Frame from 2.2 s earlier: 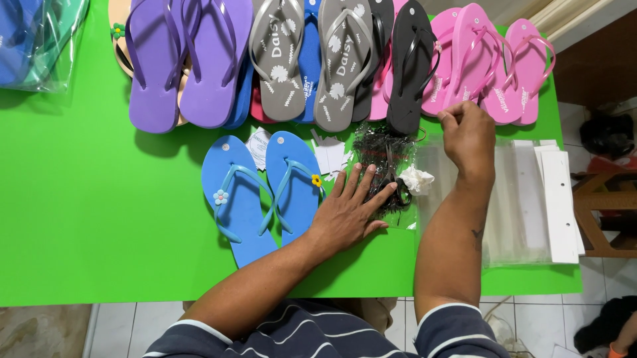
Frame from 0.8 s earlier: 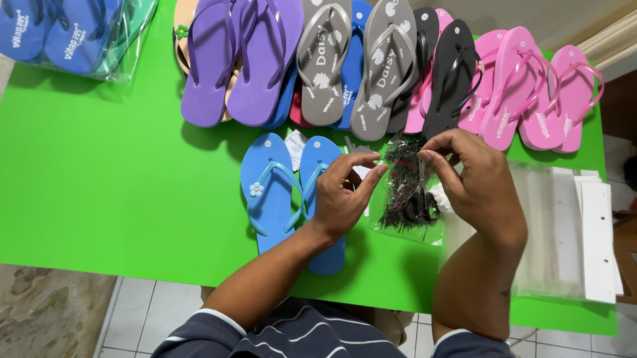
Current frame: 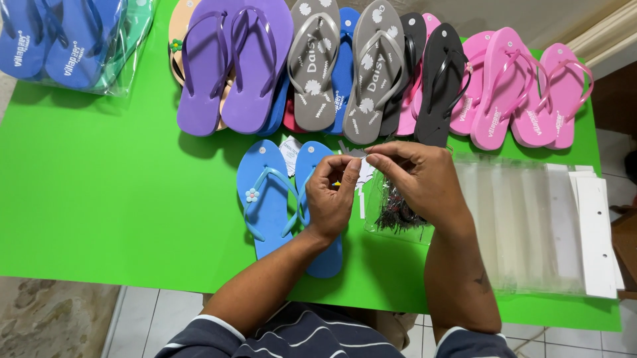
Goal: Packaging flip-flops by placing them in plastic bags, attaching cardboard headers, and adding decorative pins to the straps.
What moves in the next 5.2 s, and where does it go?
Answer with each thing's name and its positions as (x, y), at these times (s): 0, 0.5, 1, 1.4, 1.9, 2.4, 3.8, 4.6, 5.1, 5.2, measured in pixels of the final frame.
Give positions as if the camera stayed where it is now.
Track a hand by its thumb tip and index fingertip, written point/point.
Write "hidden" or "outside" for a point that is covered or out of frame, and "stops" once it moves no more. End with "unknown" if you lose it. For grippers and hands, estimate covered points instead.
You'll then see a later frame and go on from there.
light blue flip-flop with white flower: (265, 202) (265, 202) (265, 202) (265, 202) (265, 202) (265, 202) (284, 216) stops
light blue flip-flop with yellow flower: (313, 206) (313, 206) (313, 206) (313, 206) (313, 206) (313, 206) (329, 230) stops
thin black string tag fastener: (363, 155) (380, 154) (411, 157) (416, 159) (438, 156) (470, 153) (313, 216) (320, 214) (318, 201) (318, 201)
left hand: (357, 160)/(356, 160) (367, 166)/(367, 170) (389, 190)/(384, 191) (393, 194)/(389, 193) (395, 198)/(391, 197) (337, 208)/(325, 208) (305, 214)/(302, 207) (304, 212)/(301, 213) (309, 206)/(306, 187) (307, 206)/(304, 183)
right hand: (372, 154)/(368, 152) (395, 133)/(391, 138) (438, 116)/(434, 121) (442, 115)/(437, 121) (474, 125)/(474, 133) (504, 147)/(506, 140) (324, 219)/(322, 215) (331, 213)/(335, 212) (327, 199)/(326, 197) (325, 201)/(325, 198)

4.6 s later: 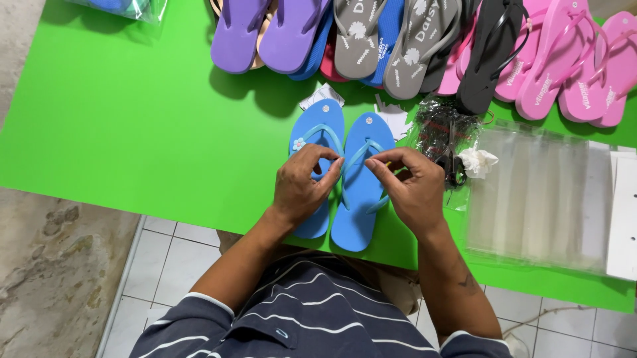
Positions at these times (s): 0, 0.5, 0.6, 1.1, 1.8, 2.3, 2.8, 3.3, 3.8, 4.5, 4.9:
left hand: (339, 159)/(336, 159) (343, 154)/(342, 134) (341, 154)/(340, 130) (342, 152)/(338, 135) (345, 155)/(339, 141) (346, 156)/(342, 141) (346, 153)/(346, 145) (345, 153)/(344, 151) stops
right hand: (368, 161)/(372, 160) (364, 147)/(362, 145) (362, 149)/(361, 146) (356, 150)/(357, 149) (354, 153)/(357, 154) (353, 154)/(356, 154) (352, 152)/(353, 152) (350, 154)/(353, 152) (353, 153)/(353, 151) stops

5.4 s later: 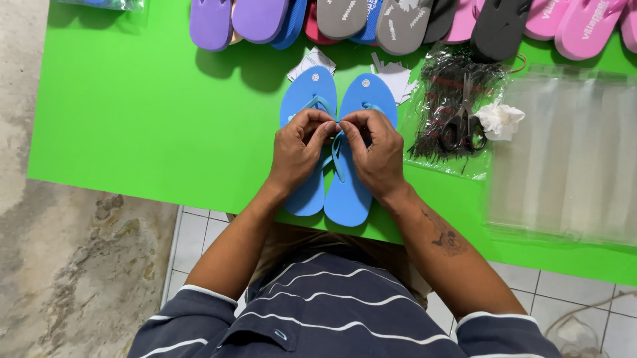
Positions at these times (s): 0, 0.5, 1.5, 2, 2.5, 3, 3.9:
left hand: (331, 120)/(333, 119) (334, 119)/(334, 120) (331, 115)/(335, 115) (332, 113)/(335, 115) (329, 112)/(332, 114) (333, 118)/(334, 119) (354, 141)/(318, 100)
right hand: (343, 119)/(346, 121) (344, 119)/(347, 123) (342, 115)/(345, 120) (342, 113)/(343, 119) (342, 113)/(343, 115) (344, 117)/(343, 118) (443, 77)/(439, 71)

